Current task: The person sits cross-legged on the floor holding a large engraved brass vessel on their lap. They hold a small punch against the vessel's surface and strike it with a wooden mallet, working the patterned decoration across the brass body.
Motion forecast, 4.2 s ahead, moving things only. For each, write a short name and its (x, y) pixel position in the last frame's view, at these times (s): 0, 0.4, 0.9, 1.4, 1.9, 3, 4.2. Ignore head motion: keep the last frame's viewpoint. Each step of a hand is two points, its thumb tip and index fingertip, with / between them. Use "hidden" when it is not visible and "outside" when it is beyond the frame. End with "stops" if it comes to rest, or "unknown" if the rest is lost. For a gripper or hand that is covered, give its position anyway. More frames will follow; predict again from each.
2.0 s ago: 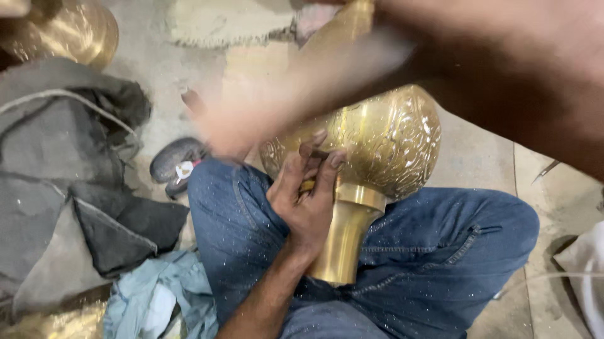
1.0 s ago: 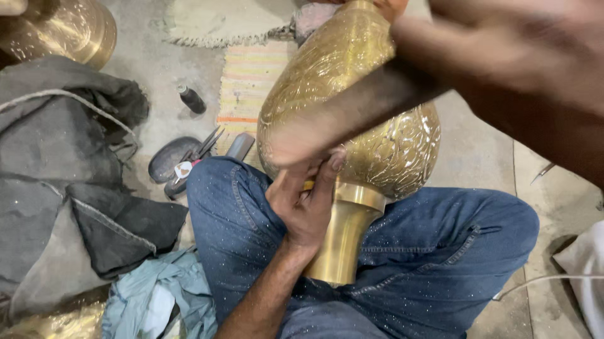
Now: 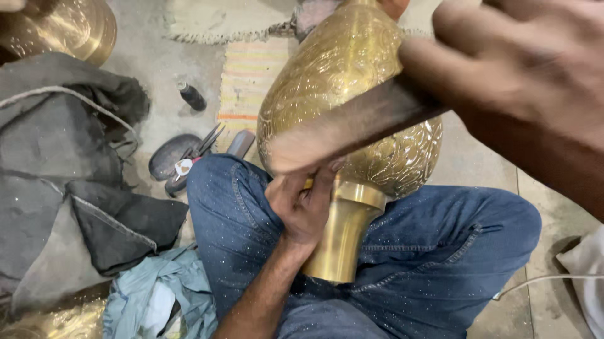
large engraved brass vessel: (347, 99) (347, 99) (348, 123) (356, 123) (342, 123) (343, 117) (343, 117)
wooden mallet stick: (363, 121) (368, 130) (461, 57) (473, 120) (442, 143) (432, 115) (411, 140)
small metal punch: (281, 143) (250, 134) (216, 125) (224, 104) (223, 74) (346, 151) hidden
left hand: (328, 161)/(323, 151) (325, 166)/(320, 159) (230, 128)/(226, 116) (233, 109)/(242, 100) (234, 77)/(243, 68) (357, 161)/(356, 138) (359, 162)/(358, 145)
right hand: (437, 88)/(430, 57) (430, 78)/(426, 62) (439, 104)/(474, 59) (450, 141)/(448, 114) (429, 154)/(425, 144) (468, 114)/(483, 99) (482, 112)/(491, 110)

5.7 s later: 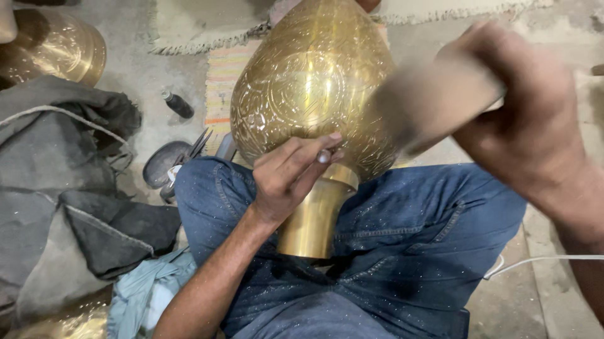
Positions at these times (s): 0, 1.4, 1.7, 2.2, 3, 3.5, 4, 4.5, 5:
wooden mallet stick: (444, 102) (384, 162) (403, 171) (399, 170) (384, 186) (383, 193) (391, 198) (415, 193) (441, 173)
small metal punch: (326, 155) hidden hidden hidden (323, 192) (324, 190) (324, 192) (329, 193) (330, 190)
left hand: (328, 156)/(326, 138) (338, 184)/(337, 161) (337, 181)/(338, 158) (331, 174)/(335, 156) (333, 181)/(329, 164) (332, 179)/(329, 160) (332, 180)/(331, 161) stops
right hand: (431, 95)/(446, 62) (425, 112)/(416, 87) (419, 106)/(420, 80) (420, 106)/(414, 89) (418, 118)/(411, 82) (404, 107)/(407, 85) (405, 113)/(402, 86) (413, 115)/(419, 85) (416, 101)/(426, 75)

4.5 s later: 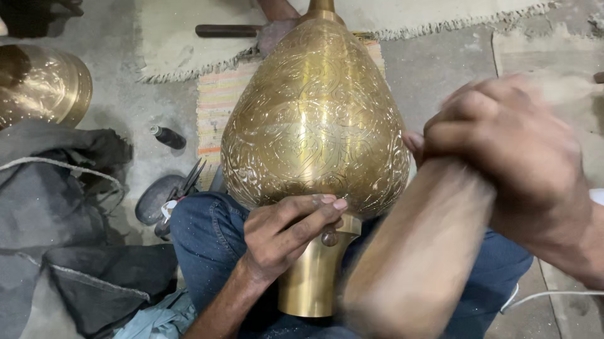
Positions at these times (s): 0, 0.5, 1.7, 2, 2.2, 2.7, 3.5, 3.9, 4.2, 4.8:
wooden mallet stick: (425, 243) (451, 219) (425, 239) (393, 212) (393, 220) (398, 216) (440, 166) (560, 224) (576, 181) (421, 158)
small metal punch: (330, 234) (332, 232) (333, 233) hidden hidden hidden (214, 212) (223, 216) (262, 199) (187, 128)
left hand: (335, 221)/(336, 204) (331, 221)/(335, 203) (333, 223)/(339, 204) (333, 219)/(343, 205) (333, 221)/(342, 205) (329, 222)/(343, 207) (235, 208)/(223, 200) (235, 215)/(220, 196) (271, 202)/(259, 178) (192, 127)/(185, 106)
right hand: (416, 155)/(422, 127) (419, 140)/(429, 115) (408, 153)/(419, 129) (418, 160)/(424, 143) (418, 160)/(427, 148) (414, 149)/(418, 144) (434, 143)/(450, 131) (571, 190)/(578, 196) (526, 176)/(533, 183) (404, 161)/(406, 149)

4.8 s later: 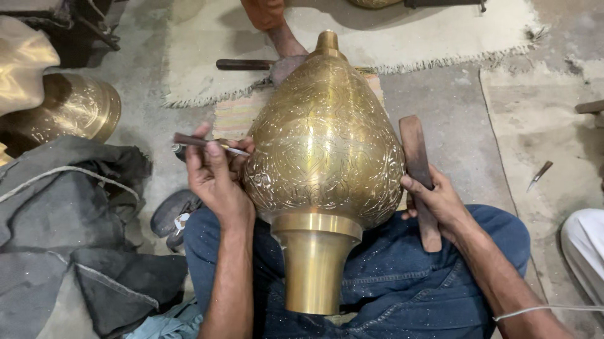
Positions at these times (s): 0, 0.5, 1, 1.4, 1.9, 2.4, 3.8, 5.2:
wooden mallet stick: (419, 179) (419, 171) (409, 150) (397, 156) (379, 151) (371, 229) (378, 197) (369, 196)
small metal punch: (208, 144) (197, 154) (202, 164) (298, 198) (315, 213) (317, 215) hidden hidden
left hand: (213, 144)/(207, 125) (196, 155)/(191, 138) (198, 163)/(194, 149) (312, 205)/(307, 193) (321, 207)/(315, 195) (332, 217)/(319, 194) (316, 227)/(309, 209) (323, 218)/(317, 206)
right hand: (403, 181)/(405, 170) (399, 180)/(402, 170) (390, 169)/(401, 143) (412, 170)/(409, 135) (411, 148)/(395, 113) (393, 161)/(393, 139) (402, 150)/(408, 138) (408, 145)/(410, 141)

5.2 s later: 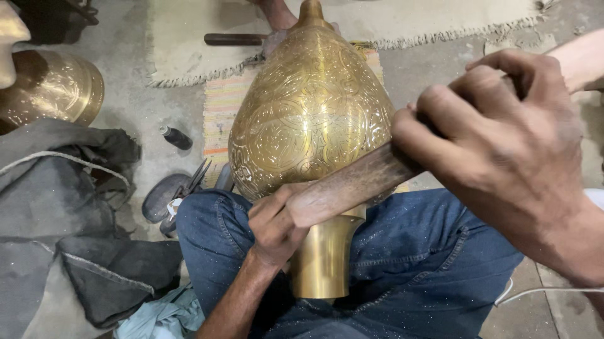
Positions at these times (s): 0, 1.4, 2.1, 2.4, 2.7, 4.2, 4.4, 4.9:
wooden mallet stick: (368, 179) (395, 204) (390, 188) (390, 180) (386, 190) (380, 197) stops
left hand: (320, 202)/(313, 190) (321, 200)/(321, 184) (320, 202)/(324, 188) (318, 200)/(323, 187) (320, 206)/(327, 187) (311, 203)/(333, 188) (313, 205)/(335, 187) (318, 203)/(329, 193)
right hand: (411, 124)/(413, 119) (409, 151)/(408, 133) (409, 135)/(419, 115) (412, 136)/(423, 118) (415, 133)/(423, 125) (406, 147)/(405, 135) (406, 153)/(406, 140) (408, 155)/(405, 143)

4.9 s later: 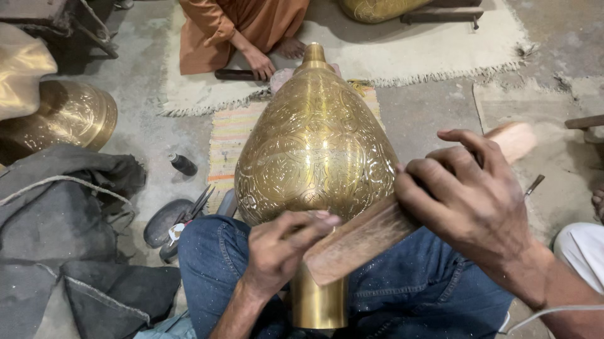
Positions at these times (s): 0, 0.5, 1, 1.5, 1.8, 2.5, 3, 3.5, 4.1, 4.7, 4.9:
wooden mallet stick: (377, 231) (369, 210) (366, 216) (359, 221) (363, 220) (365, 229) (361, 231) (356, 223) (376, 162) (381, 165) (379, 184)
small metal punch: hidden (286, 223) (284, 225) (284, 222) (292, 219) (290, 219) (290, 218) (286, 219) (294, 213) (318, 214) (330, 225)
left hand: (318, 231)/(329, 221) (300, 228)/(274, 215) (293, 227)/(270, 214) (296, 224)/(283, 203) (303, 221)/(298, 201) (305, 226)/(276, 210) (304, 228)/(274, 210) (303, 230)/(275, 211) (304, 219)/(290, 201) (330, 220)/(324, 202) (326, 225)/(327, 212)
right hand: (404, 187)/(400, 176) (393, 188)/(389, 170) (401, 187)/(418, 172) (390, 198)/(401, 183) (370, 209)/(395, 177) (382, 207)/(445, 159) (375, 205)/(423, 161) (371, 205)/(387, 155) (401, 170)/(406, 142) (405, 186)/(409, 157) (406, 183)/(409, 159)

